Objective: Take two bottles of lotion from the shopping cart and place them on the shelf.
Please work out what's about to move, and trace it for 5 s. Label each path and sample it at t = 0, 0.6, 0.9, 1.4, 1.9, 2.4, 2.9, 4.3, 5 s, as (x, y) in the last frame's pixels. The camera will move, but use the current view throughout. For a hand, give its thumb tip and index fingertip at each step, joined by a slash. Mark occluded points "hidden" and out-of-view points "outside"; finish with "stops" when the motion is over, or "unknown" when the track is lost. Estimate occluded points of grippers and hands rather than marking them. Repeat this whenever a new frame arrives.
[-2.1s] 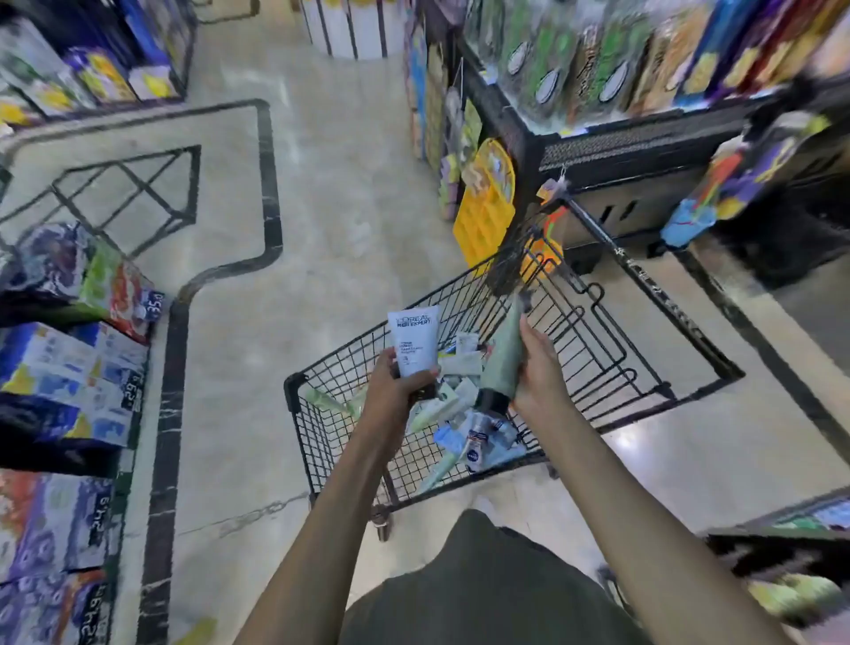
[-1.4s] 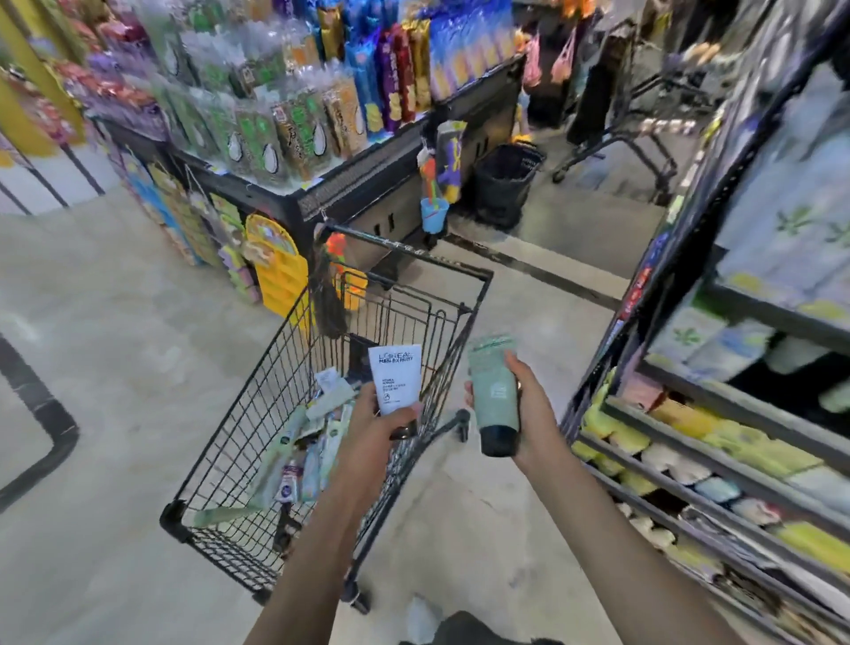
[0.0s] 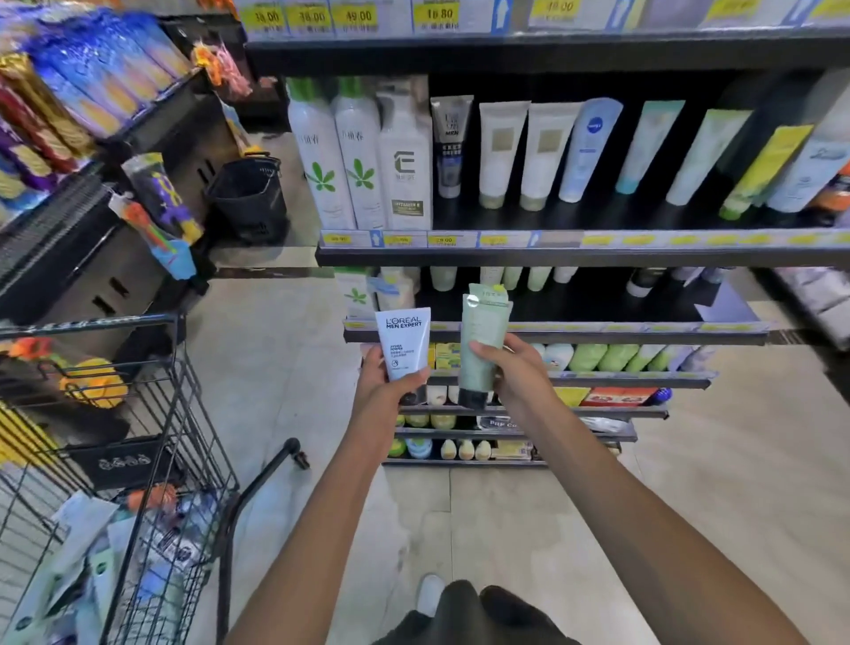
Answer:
white L'Oreal Men Expert tube: (404, 346) (399, 343) (402, 343) (398, 345) (403, 341) (433, 324) (549, 317) outside outside
sage green tube with black cap: (482, 348) (453, 297) (448, 288) stops
left hand: (430, 376)/(407, 348) (422, 377)/(405, 353) (423, 375)/(405, 352) (421, 376)/(399, 354) (423, 374)/(403, 350) (454, 359)/(434, 332) (561, 351)/(537, 321) outside outside/(827, 165)
right hand: (470, 348)/(476, 334) (444, 290)/(456, 281) (441, 286)/(454, 273) (439, 298)/(444, 279) (446, 309)/(455, 289) (515, 327)/(520, 314) (648, 350)/(648, 340) outside (848, 251)/outside

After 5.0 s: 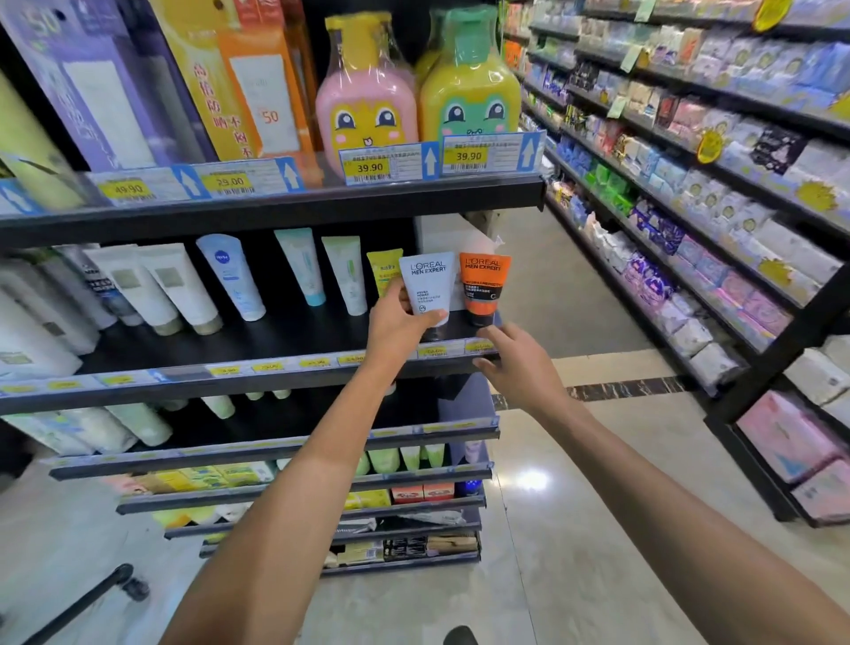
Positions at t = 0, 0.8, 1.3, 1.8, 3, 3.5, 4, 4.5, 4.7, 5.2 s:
white L'Oreal Men Expert tube: (429, 287) (433, 305) stops
left hand: (446, 315)/(421, 284) (447, 333)/(421, 298) (437, 336)/(412, 310) (368, 432)/(347, 400) outside outside outside outside outside outside
right hand: (474, 360)/(476, 335) (475, 363)/(476, 336) (476, 370)/(477, 330) (444, 426)/(442, 385) outside outside outside outside outside outside

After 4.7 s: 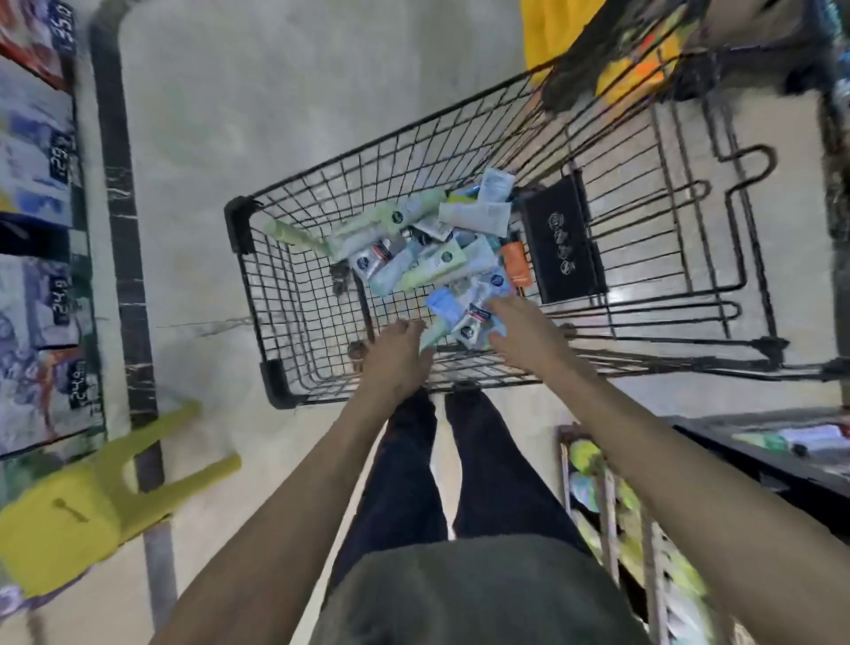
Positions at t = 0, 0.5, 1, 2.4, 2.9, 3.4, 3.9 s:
light green tube with round logo: (433, 334) (433, 334) (427, 326) (509, 367) outside outside outside
silver Nivea Men tube: (474, 322) (474, 322) (470, 293) (678, 526) outside outside outside
left hand: (430, 349)/(419, 325) (426, 353)/(418, 334) (424, 337)/(417, 328) (560, 364)/(561, 342) outside outside outside
right hand: (495, 337)/(490, 316) (490, 326)/(469, 307) (471, 317)/(479, 290) (614, 524)/(661, 472) outside outside outside

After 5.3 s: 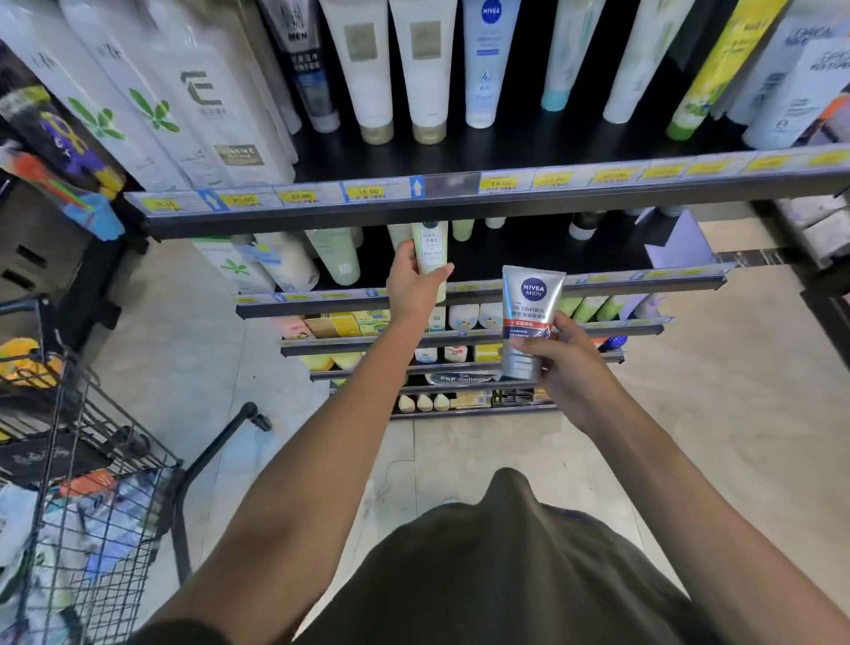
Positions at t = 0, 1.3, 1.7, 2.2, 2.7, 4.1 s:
silver Nivea Men tube: (527, 322) (539, 335) (598, 341) (700, 289) (700, 241) (700, 204)
left hand: (449, 267)/(426, 248) (450, 246)/(427, 249) (487, 278)/(466, 276) (568, 294)/(555, 273) (571, 294)/(566, 279) (572, 294)/(567, 279)
right hand: (509, 347)/(515, 318) (520, 363)/(531, 330) (567, 361)/(572, 333) (661, 303)/(675, 290) (675, 252)/(701, 238) (681, 226)/(703, 201)

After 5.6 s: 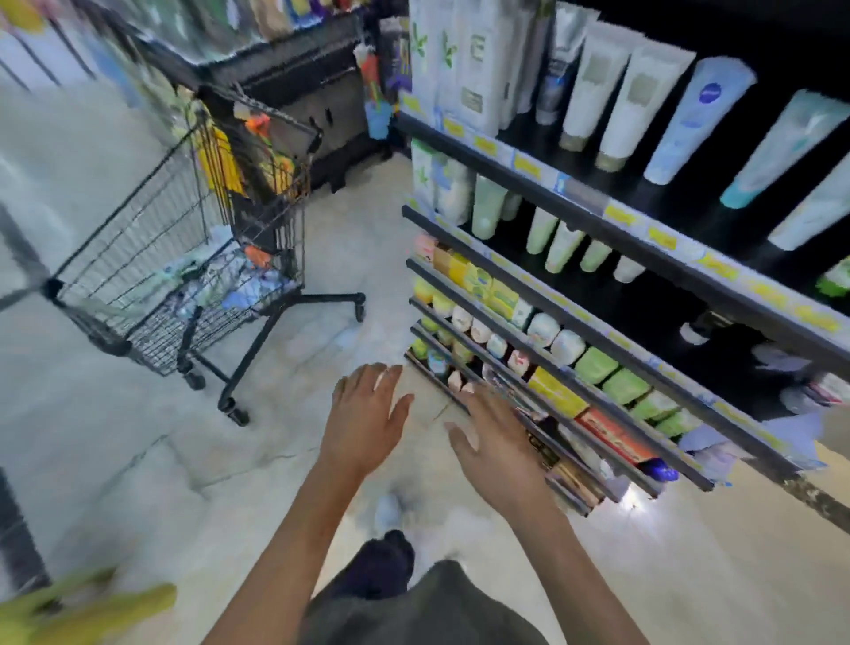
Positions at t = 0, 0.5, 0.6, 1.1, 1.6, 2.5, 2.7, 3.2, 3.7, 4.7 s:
light green tube with round logo: hidden hidden hidden (210, 282) (210, 282) (210, 282) (210, 282) (209, 282) (154, 238) (114, 181)
plain white tube: hidden hidden hidden (230, 270) (230, 270) (230, 270) (230, 270) (228, 268) (200, 225) (157, 181)
left hand: (405, 394)/(394, 375) (205, 419)/(192, 403) (171, 416)/(158, 402) (131, 322)/(126, 318) (128, 245)/(125, 248) (189, 268)/(183, 269) (200, 281)/(196, 280) (206, 285)/(201, 286) (160, 233)/(147, 241) (106, 178)/(110, 173)
right hand: (452, 421)/(459, 388) (262, 379)/(266, 356) (232, 364)/(237, 343) (203, 302)/(209, 290) (179, 212)/(182, 209) (215, 257)/(216, 258) (223, 266)/(228, 271) (226, 268)/(233, 268) (198, 214)/(201, 217) (133, 178)/(150, 171)

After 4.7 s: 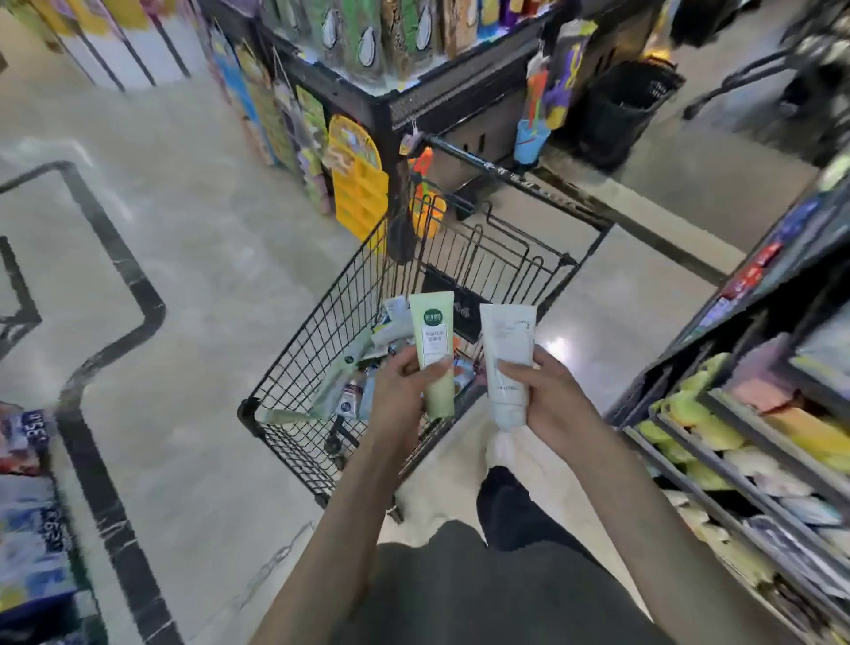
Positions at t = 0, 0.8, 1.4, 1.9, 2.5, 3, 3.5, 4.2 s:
light green tube with round logo: (434, 351) (718, 516) outside outside outside outside outside outside
plain white tube: (509, 362) outside outside outside outside outside outside outside
left hand: (451, 366)/(444, 349) (756, 581)/(742, 534) outside outside outside outside outside outside
right hand: (496, 371)/(495, 344) outside outside outside outside outside outside outside

